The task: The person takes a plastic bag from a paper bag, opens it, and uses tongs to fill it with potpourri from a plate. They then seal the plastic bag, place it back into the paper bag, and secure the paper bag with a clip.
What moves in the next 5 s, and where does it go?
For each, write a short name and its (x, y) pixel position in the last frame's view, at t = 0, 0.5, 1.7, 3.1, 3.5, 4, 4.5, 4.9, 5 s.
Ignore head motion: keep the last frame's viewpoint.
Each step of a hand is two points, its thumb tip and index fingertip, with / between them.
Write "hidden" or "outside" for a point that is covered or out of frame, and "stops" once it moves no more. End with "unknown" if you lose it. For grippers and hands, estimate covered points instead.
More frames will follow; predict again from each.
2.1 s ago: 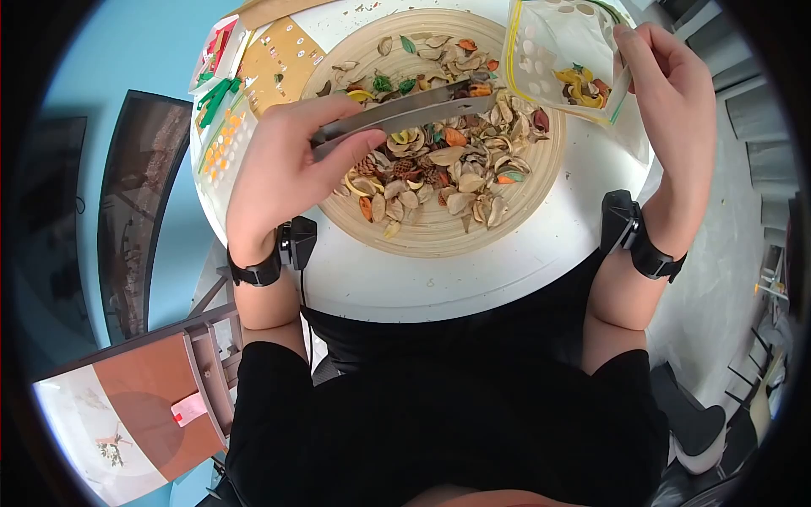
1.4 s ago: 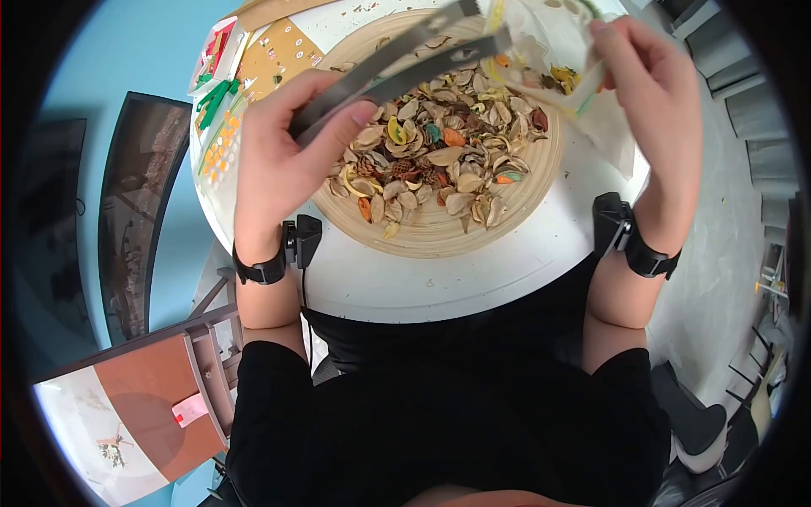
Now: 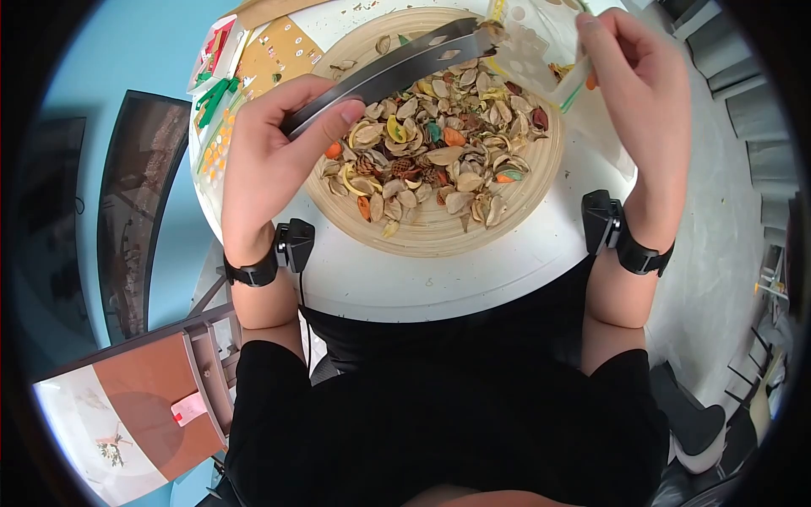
metal tongs: (390, 74) (347, 81) (382, 94) (314, 155) (354, 138) (344, 93) (387, 81) (330, 181) (342, 179)
clear plastic zip bag: (539, 53) (561, 43) (546, 49) (563, 63) (562, 65) (562, 55) (566, 54) (565, 65) (567, 67)
left hand: (358, 109)/(351, 102) (325, 107)/(311, 106) (355, 123)/(345, 119) (300, 187)/(284, 186) (341, 166)/(320, 173) (321, 131)/(304, 143) (363, 136)/(340, 140) (317, 214)/(297, 225) (330, 211)/(308, 219)
right hand: (585, 20)/(593, 57) (623, 13)/(621, 52) (603, 17)/(604, 58) (619, 30)/(629, 79) (618, 28)/(625, 74) (617, 28)/(621, 69) (626, 32)/(628, 73) (626, 39)/(628, 80) (627, 41)/(627, 80)

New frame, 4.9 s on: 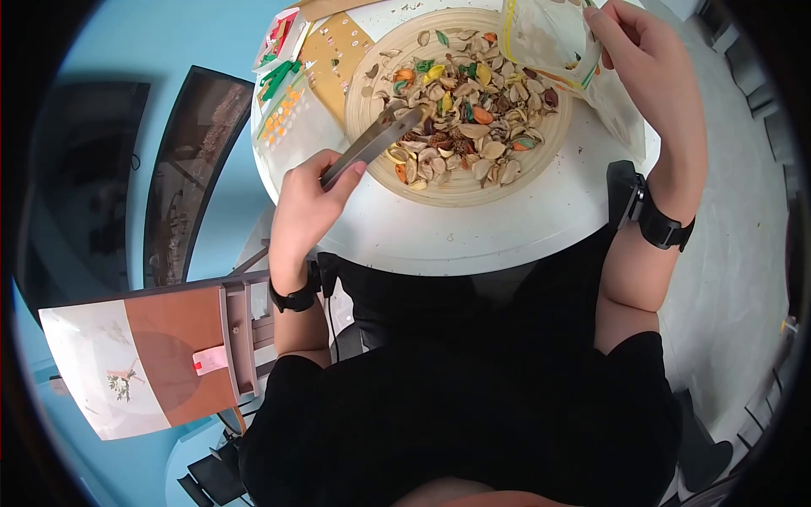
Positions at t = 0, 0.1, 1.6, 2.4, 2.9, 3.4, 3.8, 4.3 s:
metal tongs: (374, 142) (384, 140) (422, 65) (494, 49) (433, 132) (429, 129) (413, 88) (504, 19)
clear plastic zip bag: (550, 41) (551, 42) (549, 39) (569, 46) (575, 48) (566, 55) (560, 45) (566, 41)
left hand: (359, 166)/(342, 176) (370, 164)/(352, 172) (404, 97)/(393, 101) (483, 75)/(454, 81) (414, 165)/(395, 154) (422, 148)/(404, 150) (400, 114)/(386, 123) (488, 45)/(461, 54)
right hand: (595, 14)/(606, 48) (596, 15)/(605, 49) (597, 12)/(607, 47) (617, 18)/(629, 52) (629, 22)/(637, 59) (615, 21)/(625, 58) (603, 19)/(615, 53) (616, 17)/(624, 50)

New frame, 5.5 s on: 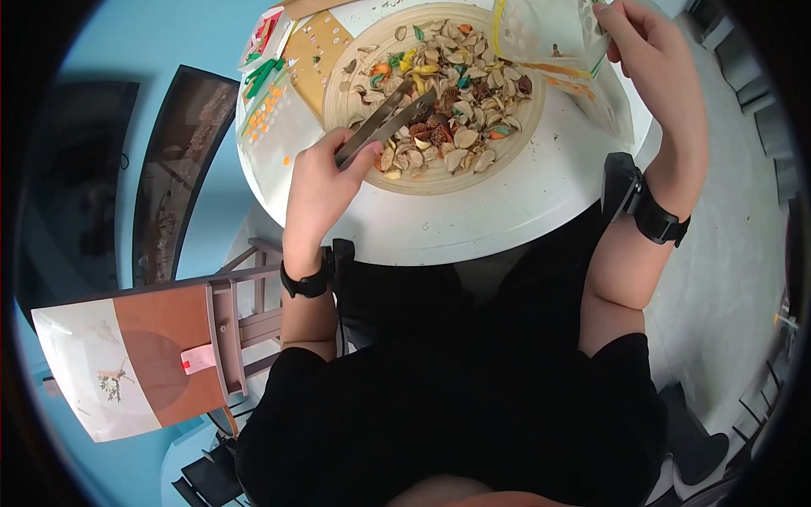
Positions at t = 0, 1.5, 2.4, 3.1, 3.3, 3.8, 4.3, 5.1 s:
metal tongs: (387, 122) (441, 48) (422, 87) (414, 35) (451, 34) (443, 68) (401, 98) (418, 161)
clear plastic zip bag: (549, 33) (547, 24) (548, 25) (545, 24) (548, 27) (569, 24) (560, 25) (542, 31)
left hand: (377, 147)/(358, 153) (413, 81)/(397, 87) (411, 106)/(390, 114) (399, 68)/(383, 80) (427, 66)/(409, 75) (432, 92)/(405, 96) (387, 125)/(370, 123) (395, 193)/(378, 169)
right hand: (603, 8)/(607, 40) (594, 3)/(606, 36) (602, 6)/(613, 40) (599, 7)/(610, 39) (599, 7)/(611, 41) (623, 4)/(625, 36) (617, 3)/(619, 36) (591, 0)/(597, 34)

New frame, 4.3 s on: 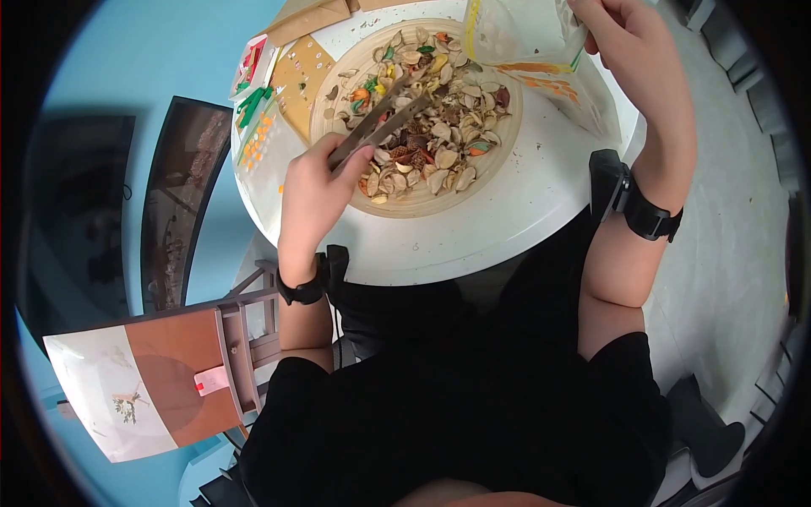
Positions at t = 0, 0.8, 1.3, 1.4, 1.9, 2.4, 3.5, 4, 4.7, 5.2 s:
metal tongs: (380, 123) (401, 184) (319, 193) (334, 186) (376, 61) (417, 67) (355, 74) (365, 130) (362, 120) (382, 77)
clear plastic zip bag: (523, 32) (506, 40) (499, 42) (499, 38) (528, 19) (523, 22) hidden (500, 39) stops
left hand: (368, 151)/(353, 149) (381, 218)/(362, 195) (315, 223)/(304, 225) (320, 216)/(309, 221) (370, 80)/(348, 91) (409, 89)/(386, 83) (352, 92)/(330, 105) (354, 151)/(344, 161) (355, 143)/(343, 154) (369, 112)/(353, 122)
right hand: outside/(586, 33) outside/(564, 35) (546, 4)/(556, 36) (546, 4)/(558, 37) outside/(586, 27) outside/(586, 33) unknown

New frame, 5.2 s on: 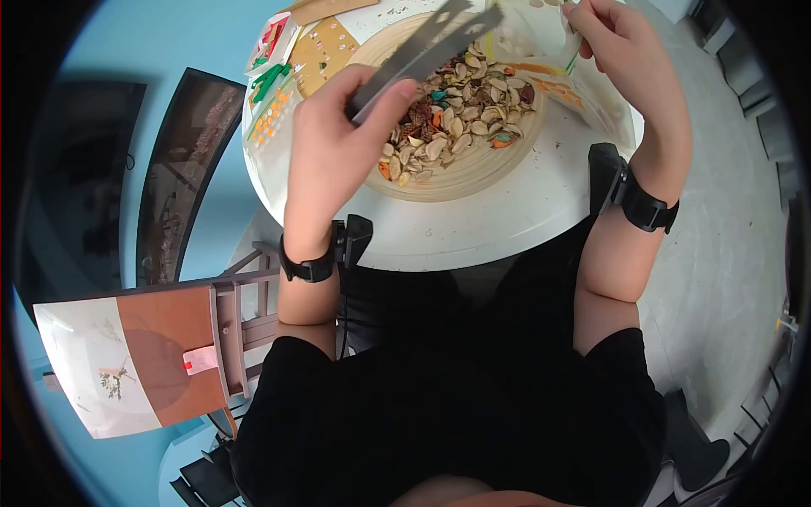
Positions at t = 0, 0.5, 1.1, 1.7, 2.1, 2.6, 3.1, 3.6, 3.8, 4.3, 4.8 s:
metal tongs: (421, 56) (396, 119) (394, 61) (423, 104) (417, 109) (403, 92) (443, 48) (354, 144) (384, 138) (380, 121) (419, 59)
left hand: (406, 86)/(385, 97) (386, 140)/(369, 148) (384, 92)/(372, 106) (412, 129)/(386, 130) (411, 128)/(388, 124) (391, 112)/(375, 118) (424, 77)/(400, 85) (345, 164)/(331, 180) (374, 161)/(353, 163) (374, 141)/(357, 147) (407, 86)/(387, 97)
right hand: (575, 8)/(582, 39) (591, 12)/(595, 42) (580, 10)/(587, 41) (580, 8)/(585, 37) (579, 8)/(586, 38) (580, 9)/(590, 39) (587, 9)/(598, 41) (590, 14)/(593, 42) (589, 13)/(593, 42) (581, 9)/(586, 38) (579, 9)/(588, 40)

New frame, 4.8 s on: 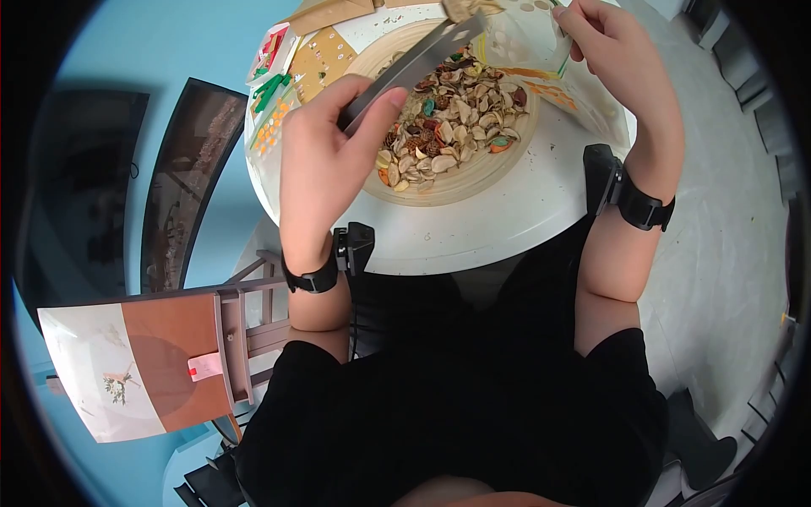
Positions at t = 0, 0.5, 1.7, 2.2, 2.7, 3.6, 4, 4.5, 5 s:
metal tongs: (412, 67) (426, 118) (428, 154) (431, 157) (420, 148) (368, 123) (391, 151) (400, 143) (410, 73)
left hand: (401, 94)/(383, 105) (413, 155)/(393, 155) (418, 180)/(393, 175) (422, 183)/(398, 178) (409, 169)/(391, 176) (360, 150)/(346, 161) (382, 177)/(362, 181) (394, 163)/(376, 168) (398, 102)/(382, 114)
right hand: (566, 11)/(577, 41) (573, 14)/(581, 42) (571, 15)/(582, 46) (572, 17)/(581, 45) (573, 17)/(582, 45) (588, 20)/(597, 50) (581, 22)/(586, 52) stops

